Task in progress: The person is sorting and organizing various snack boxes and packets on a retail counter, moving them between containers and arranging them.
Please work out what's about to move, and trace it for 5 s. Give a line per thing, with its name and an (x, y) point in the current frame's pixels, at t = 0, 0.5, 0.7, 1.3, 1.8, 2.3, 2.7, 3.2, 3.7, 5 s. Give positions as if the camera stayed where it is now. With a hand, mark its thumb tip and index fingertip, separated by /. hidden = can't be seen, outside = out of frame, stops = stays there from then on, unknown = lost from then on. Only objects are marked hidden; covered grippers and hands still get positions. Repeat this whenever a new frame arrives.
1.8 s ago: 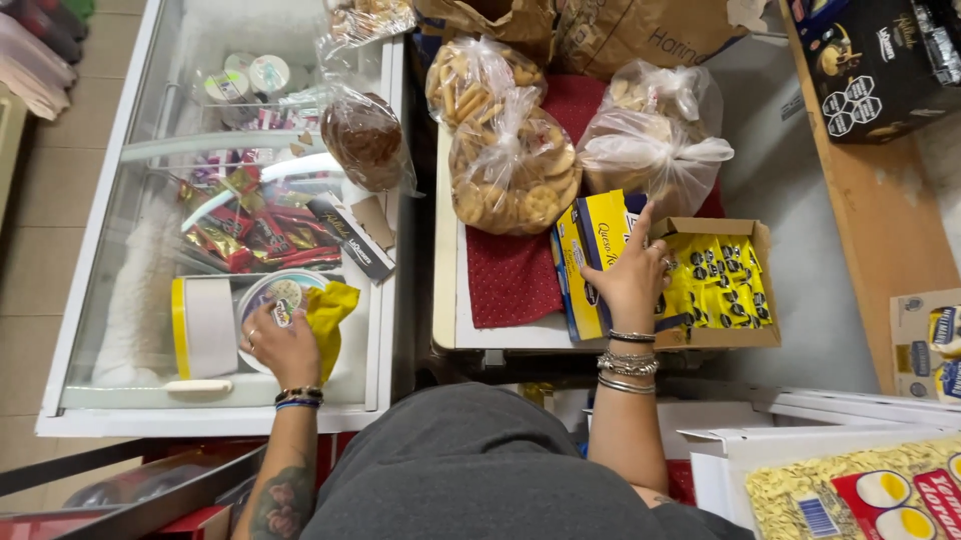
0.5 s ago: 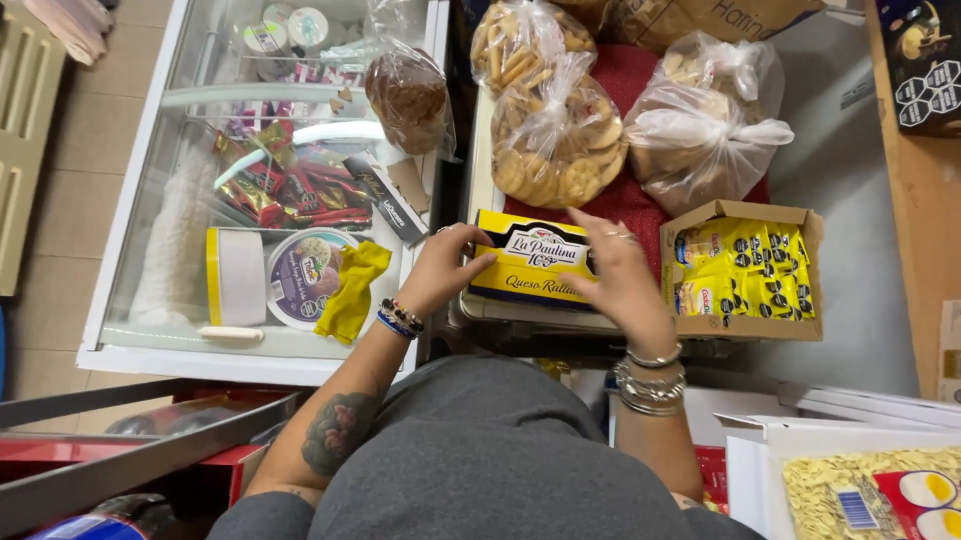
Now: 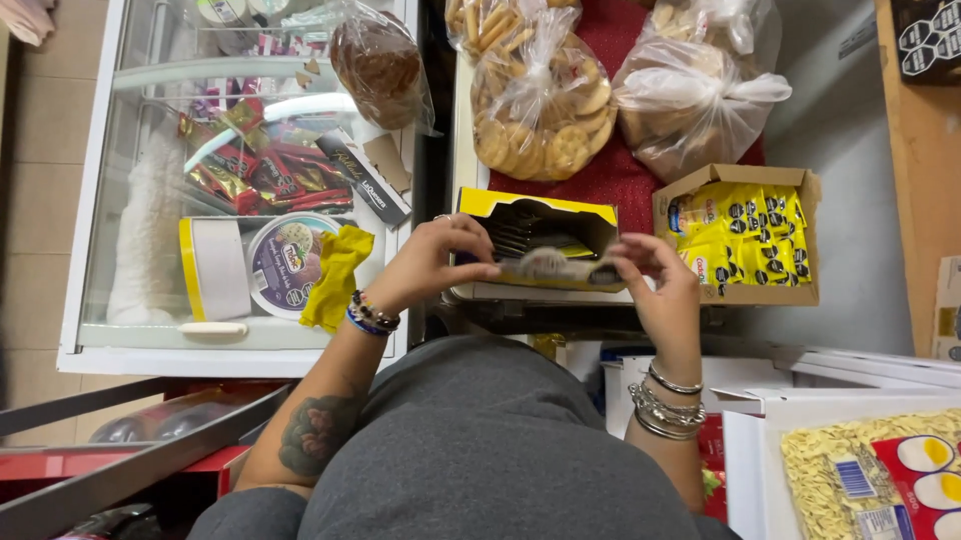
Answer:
yellow and blue grated cheese box: (538, 245) (540, 269) (542, 260) (543, 254) (542, 248) (540, 247) (537, 243) (528, 245) stops
small brown cardboard flap: hidden hidden (627, 246) (624, 252) (622, 255) (632, 239) (618, 239) (601, 238) (599, 237) (609, 230)
left hand: (499, 273)/(492, 266) (493, 325)/(484, 322) (508, 286)/(503, 263) (501, 287)/(486, 190) (505, 284)/(479, 178) (501, 279)/(476, 180) (462, 222)/(454, 205) (464, 216)/(466, 214) (471, 195)/(457, 194) (454, 218)/(446, 213)
right hand: (610, 260)/(619, 239) (624, 270)/(634, 265) (642, 269)/(641, 256) (627, 219)/(636, 218) (614, 220)/(610, 225) (617, 239)/(632, 245) (596, 237)/(584, 240) (576, 240)/(581, 197) (574, 238)/(582, 203) (583, 226)/(597, 200)

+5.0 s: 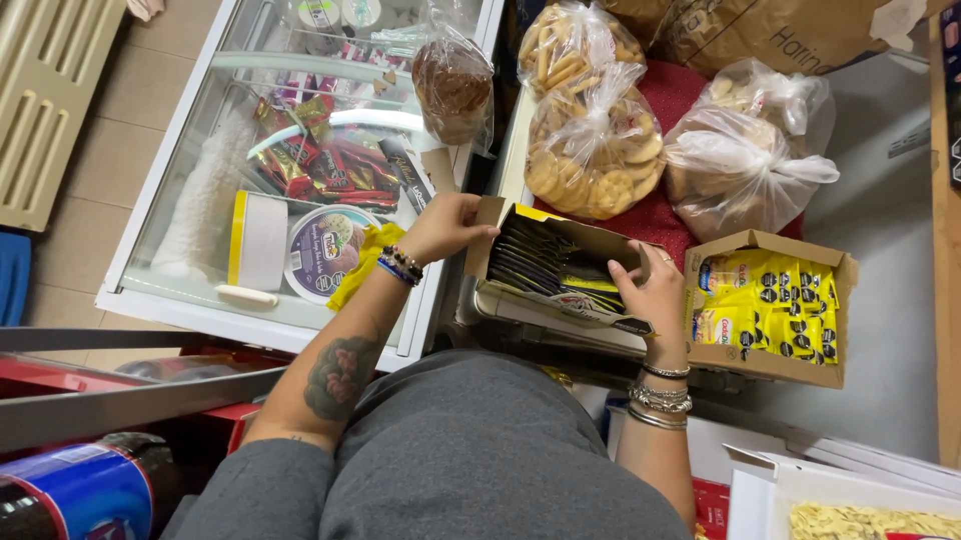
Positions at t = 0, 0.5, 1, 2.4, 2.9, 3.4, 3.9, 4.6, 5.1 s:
small brown cardboard flap: (641, 270) (664, 266) (664, 313) (385, 188) stops
small brown cardboard flap: (483, 235) (482, 223) (620, 330) hidden hidden hidden hidden hidden hidden
left hand: (495, 233)/(487, 227) (491, 218)/(482, 209) (619, 328)/(616, 304) (488, 254)/(500, 266) (506, 253)/(526, 235) (506, 251)/(524, 232) (522, 257)/(512, 248) (511, 277)/(522, 278) (528, 218)/(551, 199)
right hand: (615, 264)/(632, 243) (645, 260)/(633, 271) (691, 320)/(616, 267) (588, 335)/(587, 327) (625, 277)/(633, 264) (628, 270)/(638, 265) (635, 270)/(624, 308) (617, 256)/(618, 227) (646, 239)/(653, 234)

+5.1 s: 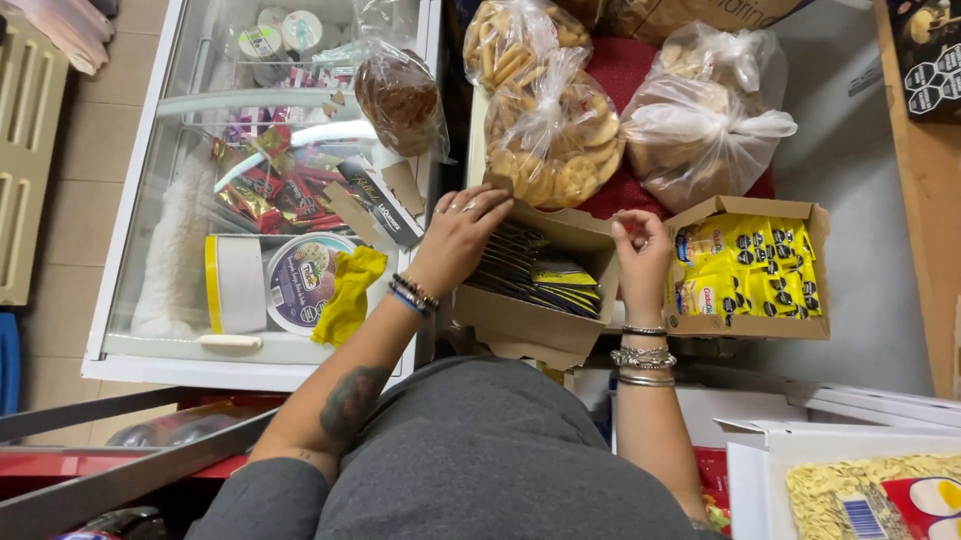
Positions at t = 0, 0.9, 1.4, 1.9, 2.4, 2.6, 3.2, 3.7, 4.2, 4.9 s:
left hand: (494, 224)/(512, 202) (536, 219)/(542, 224) (541, 219)/(544, 223) (499, 208)/(500, 215) (486, 218)/(471, 220) (480, 216)/(481, 221) (477, 217)/(481, 207) (475, 216)/(484, 213) (473, 219)/(480, 225) (475, 219)/(480, 225)
right hand: (616, 225)/(623, 219) (590, 238)/(577, 240) (580, 239)/(568, 238) (605, 246)/(596, 246) (553, 227)/(566, 201) (502, 220)/(515, 187) (477, 214)/(483, 203) (474, 216)/(485, 211) (472, 213)/(478, 210) (471, 210)/(474, 212)

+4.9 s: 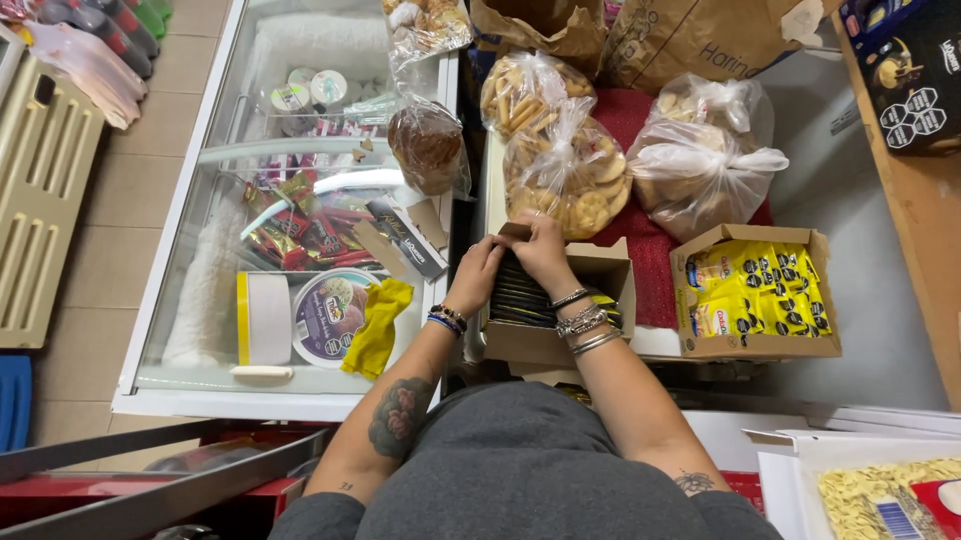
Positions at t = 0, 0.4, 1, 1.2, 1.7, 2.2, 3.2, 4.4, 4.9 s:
long cardboard strip with yellow face: hidden hidden hidden hidden hidden hidden (544, 248) (552, 239) (613, 224)
right hand: (496, 237)/(500, 238) (521, 252)/(530, 239) (542, 249)/(545, 247) (544, 247)/(545, 246) (545, 250)/(550, 252) (544, 249)/(550, 251) (560, 253)/(563, 253) (584, 254)/(588, 251) (617, 235)/(622, 230)

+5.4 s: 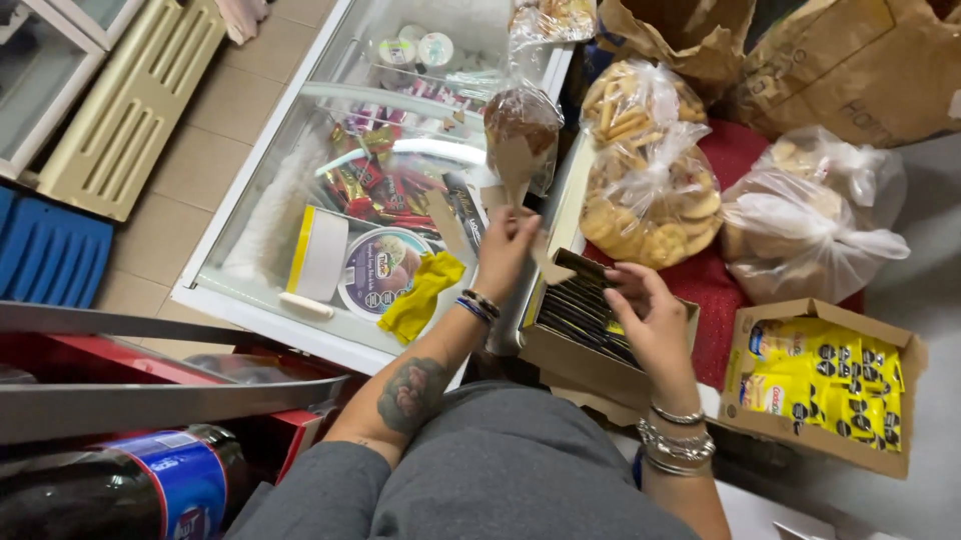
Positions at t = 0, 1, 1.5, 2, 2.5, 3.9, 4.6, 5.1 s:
yellow and blue grated cheese box: (604, 330) (610, 328) (623, 329) stops
yellow cloth: (420, 294) (420, 294) (420, 294) (420, 294) (427, 286) (495, 275) (702, 350) (637, 251)
single yellow and blue cheese sachet: hidden (603, 298) (665, 286) (731, 362) (763, 408) (766, 444) (712, 385) (627, 307)
long cardboard strip with yellow face: (524, 210) (448, 208) stops
left hand: (540, 216)/(536, 215) (578, 282)/(577, 286) (568, 271)/(571, 242) (500, 242)/(499, 238) (425, 321)/(411, 300) (470, 260)/(495, 263) (688, 395)/(705, 363) (626, 312)/(635, 311)
right hand: (607, 292)/(617, 265) (624, 298)/(621, 287) (715, 282)/(705, 280) (809, 322)/(808, 328) (809, 337)/(799, 355) (820, 379)/(803, 362) (805, 342)/(755, 344) (668, 293)/(676, 291)

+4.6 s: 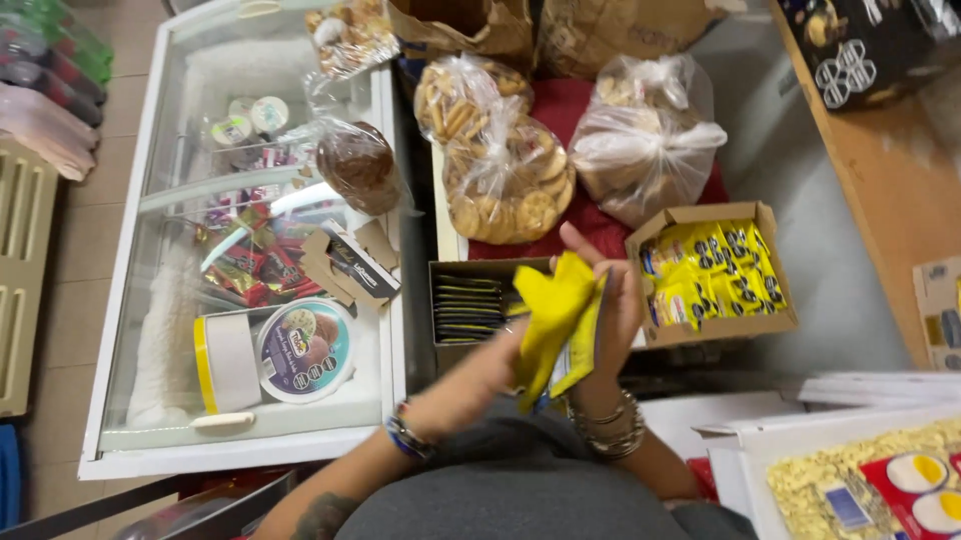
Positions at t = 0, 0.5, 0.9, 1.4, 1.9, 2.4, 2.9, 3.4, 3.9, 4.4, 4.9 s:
yellow and blue grated cheese box: (480, 315) (480, 315) (480, 315) (507, 318) (507, 314) (517, 311) (518, 311) (509, 309) (507, 308) (501, 323) (499, 316)
yellow cloth: (550, 315) (468, 248) (416, 273) (409, 350) (404, 384) (413, 375) (413, 370) (429, 367) (423, 368) (420, 364) (419, 359)
single yellow and blue cheese sachet: (583, 337) (494, 297) (583, 233) (573, 278) stops
bunch of yellow and blue cheese sachets: (467, 309) (467, 309) (467, 309) (467, 309) (462, 306) (467, 300) (490, 292) (484, 301) (469, 303) (485, 249) (621, 214)
left hand: (539, 367)/(566, 322) (483, 307)/(496, 300) (430, 285)/(419, 269) (432, 341)/(415, 347) (442, 359)/(426, 346) (451, 349)/(446, 325) (447, 342)/(438, 325) (454, 343)/(438, 278) (449, 342)/(430, 275) (447, 351)/(425, 273) (447, 347)/(424, 267)
right hand: (625, 271)/(595, 287) (510, 274)/(523, 266) (610, 233)/(625, 238) (599, 235)/(601, 231) (486, 333)/(480, 301) (489, 324)/(483, 300) (498, 292)/(487, 289) (488, 292)/(478, 300) (476, 288)/(472, 297) (541, 212)/(540, 225) (663, 180)/(662, 180)

